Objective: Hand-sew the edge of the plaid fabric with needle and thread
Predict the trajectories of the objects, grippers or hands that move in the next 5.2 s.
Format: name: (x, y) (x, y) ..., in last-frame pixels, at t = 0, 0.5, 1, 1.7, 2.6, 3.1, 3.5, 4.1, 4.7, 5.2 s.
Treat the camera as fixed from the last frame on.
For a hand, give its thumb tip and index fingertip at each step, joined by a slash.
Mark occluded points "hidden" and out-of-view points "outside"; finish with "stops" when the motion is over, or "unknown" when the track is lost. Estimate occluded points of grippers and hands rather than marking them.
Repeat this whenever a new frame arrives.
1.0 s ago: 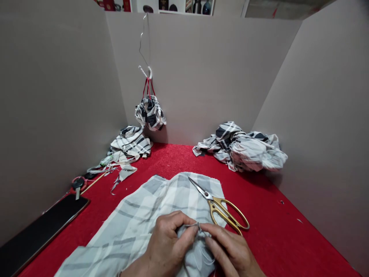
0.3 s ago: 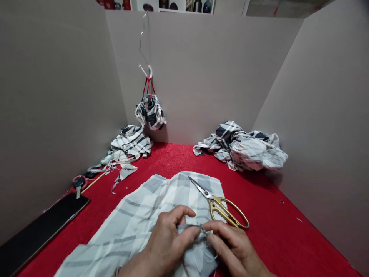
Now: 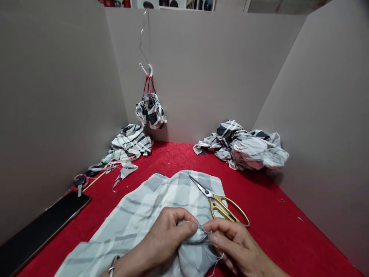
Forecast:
grey and white plaid fabric: (157, 223) (156, 224) (156, 224) (157, 223) (148, 229) (147, 229) (149, 226) stops
sewing needle with white thread: (202, 229) (203, 231) (204, 232) (207, 236) (179, 211) (240, 168) (292, 154) (366, 143) outside outside
left hand: (199, 226)/(200, 231) (199, 227)/(197, 232) (202, 229)/(198, 236) (205, 237)/(203, 241) (211, 231)/(200, 239) (194, 231)/(192, 231) (195, 226)/(191, 231) (193, 223)/(191, 227) stops
right hand: (209, 233)/(201, 234) (210, 235)/(203, 237) (212, 237)/(205, 239) (209, 234)/(211, 239) (188, 216)/(181, 224) (241, 171)/(240, 177) (288, 156)/(289, 162) (345, 151)/outside (349, 153)/outside (351, 155)/outside

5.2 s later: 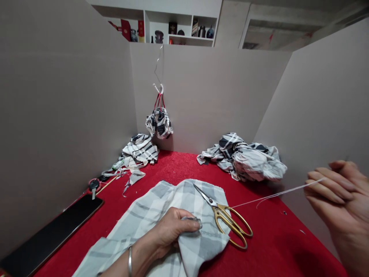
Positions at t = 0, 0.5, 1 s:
sewing needle with white thread: (347, 159) (348, 160) (320, 161)
left hand: (201, 225)/(198, 228) (201, 225)/(198, 228) (197, 212)/(195, 220)
right hand: (332, 168)/(345, 168) (333, 167)/(348, 168) (308, 169)/(318, 170)

